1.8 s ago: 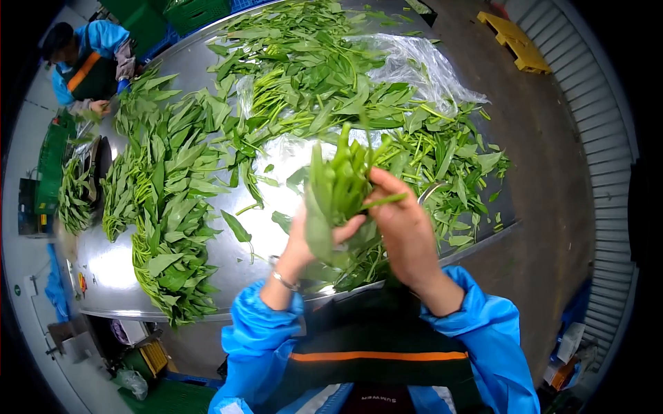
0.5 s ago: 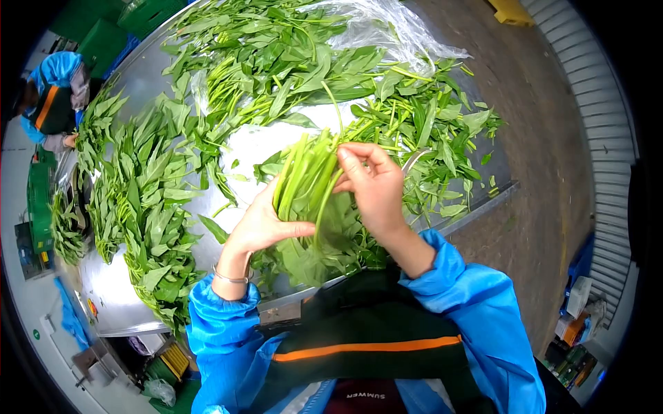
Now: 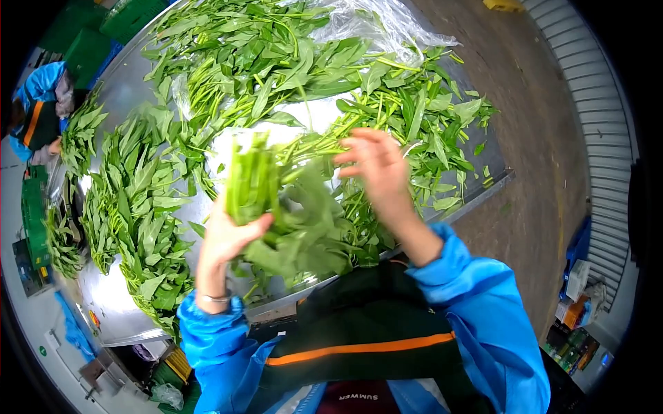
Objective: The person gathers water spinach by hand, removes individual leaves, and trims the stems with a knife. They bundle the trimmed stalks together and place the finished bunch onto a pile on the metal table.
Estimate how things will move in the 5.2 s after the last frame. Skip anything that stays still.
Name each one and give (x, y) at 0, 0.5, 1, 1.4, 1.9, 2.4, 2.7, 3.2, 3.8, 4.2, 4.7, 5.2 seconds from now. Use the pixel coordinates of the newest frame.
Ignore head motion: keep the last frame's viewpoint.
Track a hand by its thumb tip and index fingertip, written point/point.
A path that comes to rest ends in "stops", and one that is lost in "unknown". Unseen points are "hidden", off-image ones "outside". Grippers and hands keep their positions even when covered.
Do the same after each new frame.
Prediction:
bunch of water spinach: (278, 207) (275, 219) (276, 229) (278, 232) (178, 207) (242, 189) (251, 149) (422, 116) (357, 170) (340, 211) (354, 272) (371, 197)
small knife with wooden handle: (411, 149) (403, 172) (295, 202) (328, 187) (337, 206) (308, 220) (284, 231) (228, 257) stops
left hand: (270, 223)/(252, 176) (265, 217)/(266, 181) (269, 223)/(280, 196) (281, 241)/(288, 214) (228, 216)/(208, 183) (169, 157)/(197, 129) (278, 217)/(275, 168) (194, 196)/(198, 188) (246, 212)/(220, 177) (254, 223)/(257, 208) (237, 216)/(228, 176) (232, 198)/(228, 154)
right hand: (362, 144)/(359, 137) (396, 182)/(397, 180) (315, 208)/(318, 196) (332, 191)/(342, 183) (355, 204)/(364, 177) (313, 251)/(289, 157) (315, 230)/(314, 130) (392, 188)/(377, 155) (436, 194)/(373, 151) (418, 226)/(372, 227) (421, 272)/(399, 283) (444, 234)/(400, 222)

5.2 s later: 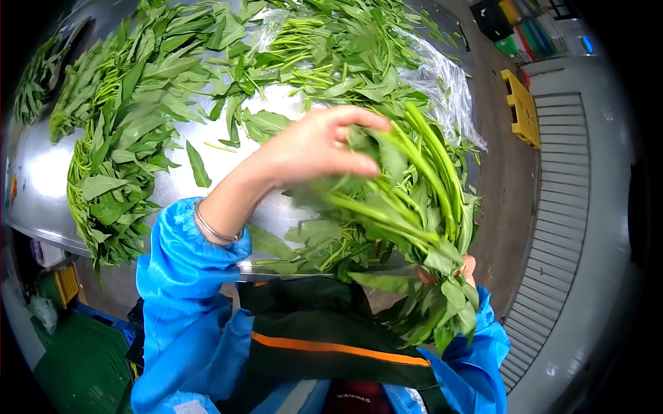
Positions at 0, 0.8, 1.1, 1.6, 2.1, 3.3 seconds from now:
bunch of water spinach: (420, 223) (434, 227) (433, 240) (419, 254) (424, 243) (444, 229)
left hand: (362, 156)/(376, 120) (383, 184)/(384, 105) (337, 113)/(330, 87) (366, 156)/(368, 90) (382, 179)/(378, 132) (404, 228)/(410, 189)
right hand: (461, 271)/(433, 251) (471, 277)/(446, 262) (471, 276)/(443, 257) (471, 274)/(441, 252) stops

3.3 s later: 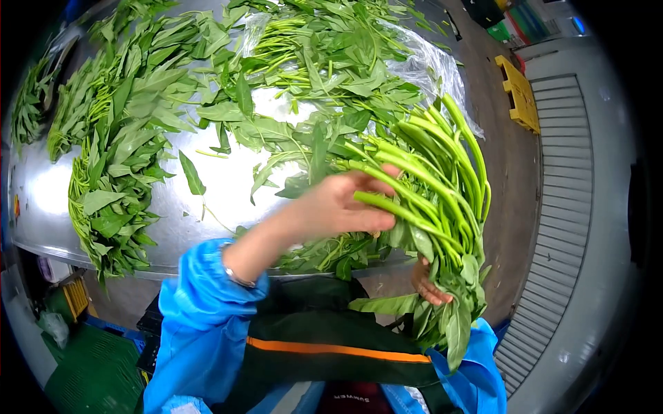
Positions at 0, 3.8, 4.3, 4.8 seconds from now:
bunch of water spinach: (435, 223) (410, 243) (400, 244) (326, 189)
left hand: (388, 224)/(395, 183) (344, 174)/(347, 147) (322, 258)/(357, 153) (323, 260)/(330, 237)
right hand: (467, 259)/(430, 247) (448, 291)/(419, 250) (438, 276)/(406, 242) (354, 241)/(359, 232)

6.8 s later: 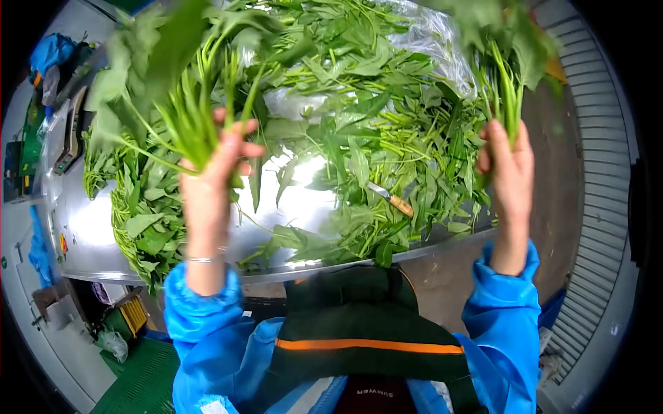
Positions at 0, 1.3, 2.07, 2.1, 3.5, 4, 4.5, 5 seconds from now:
bunch of water spinach: (192, 98) (417, 163) (382, 198) (384, 199) (353, 195) (350, 196) (354, 189) (349, 188)
left hand: (233, 131)/(227, 112) (344, 232)/(356, 221) (289, 163)/(319, 151) (289, 162)/(319, 149) (340, 207)/(359, 142) (335, 208)/(347, 138) (337, 191)/(351, 135) (344, 181)/(347, 130)
right hand: (494, 121)/(488, 121) (423, 213)/(408, 212) (411, 261)/(398, 260) (412, 260)/(400, 260) (420, 164)/(421, 147) (349, 194)/(356, 184) (358, 179)/(364, 171) (383, 181)/(373, 174)

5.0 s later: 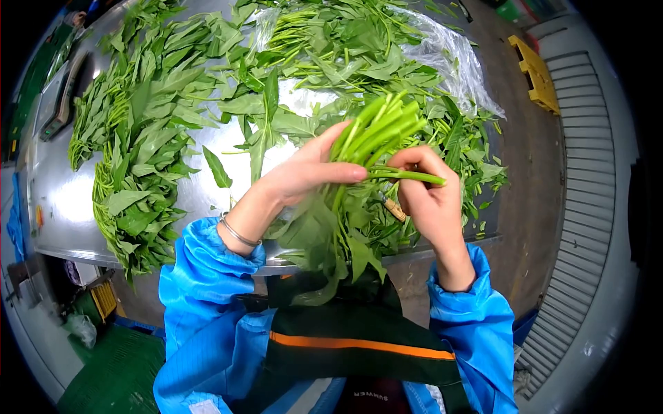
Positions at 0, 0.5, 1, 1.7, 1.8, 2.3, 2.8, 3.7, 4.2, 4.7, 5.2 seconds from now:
bunch of water spinach: (347, 186) (298, 175) (299, 187) (91, 161) (86, 165) (102, 99) stops
bunch of water spinach: hidden hidden hidden hidden hidden hidden (331, 48) (342, 35) (339, 19) (373, 74) (389, 98)
bunch of water spinach: hidden hidden hidden hidden hidden hidden (309, 22) (313, 67) (320, 65) stops
left hand: (365, 172)/(368, 126) (290, 134)/(294, 101) (253, 107)/(264, 103) (31, 164)/(38, 160) (28, 179)/(41, 176) (62, 125)/(62, 117) (278, 141)/(284, 114) (239, 56)/(236, 43) (231, 84)/(234, 69) (331, 82)/(342, 93) (362, 147)/(364, 109)
right hand: (402, 178)/(394, 169) (515, 182)/(514, 159) (463, 175)/(481, 147) (366, 154)/(365, 135) (339, 138)/(336, 118) (337, 146)/(334, 131) (352, 74)/(342, 56) (340, 51)/(333, 26) (338, 36)/(335, 6) (356, 121)/(361, 92) (385, 128)/(382, 135)

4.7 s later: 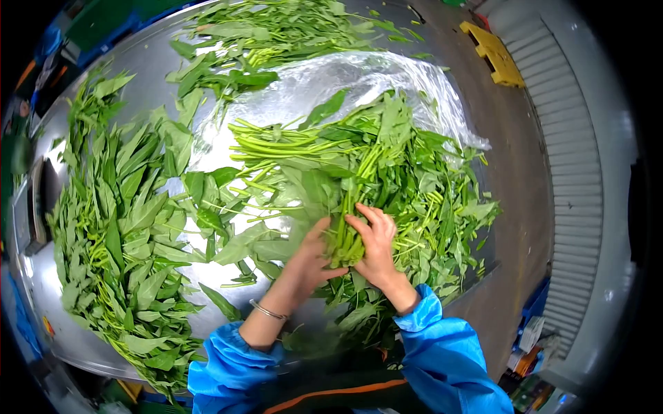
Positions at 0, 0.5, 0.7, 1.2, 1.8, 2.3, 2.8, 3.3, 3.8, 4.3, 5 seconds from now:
bunch of water spinach: (363, 191) (381, 204) (376, 206) (389, 188) (413, 276) (421, 269) (383, 280) (370, 262) (511, 297) (481, 400) hidden
bunch of water spinach: (300, 145) (300, 145) (300, 145) (325, 152) (313, 259) (323, 261) (318, 275) (310, 275) (322, 272) (315, 268) (321, 272)
left hand: (321, 234)/(331, 221) (362, 270)/(358, 232) (349, 218)/(330, 181) (305, 185)/(307, 146) (341, 323)/(330, 303) (361, 329)/(351, 310) (358, 321)/(363, 310) (357, 333)/(356, 324) (350, 326)/(347, 312) (353, 326)/(354, 314) (350, 330)/(347, 317)
right hand: (351, 246)/(353, 218) (383, 248)/(378, 238) (395, 268)/(391, 247) (366, 252)/(402, 209) (431, 312)/(410, 290) (402, 327)/(404, 310) (390, 344)/(406, 306) (384, 327)/(396, 288) (506, 337)/(506, 316) outside/(469, 408) (367, 318)/(372, 306)

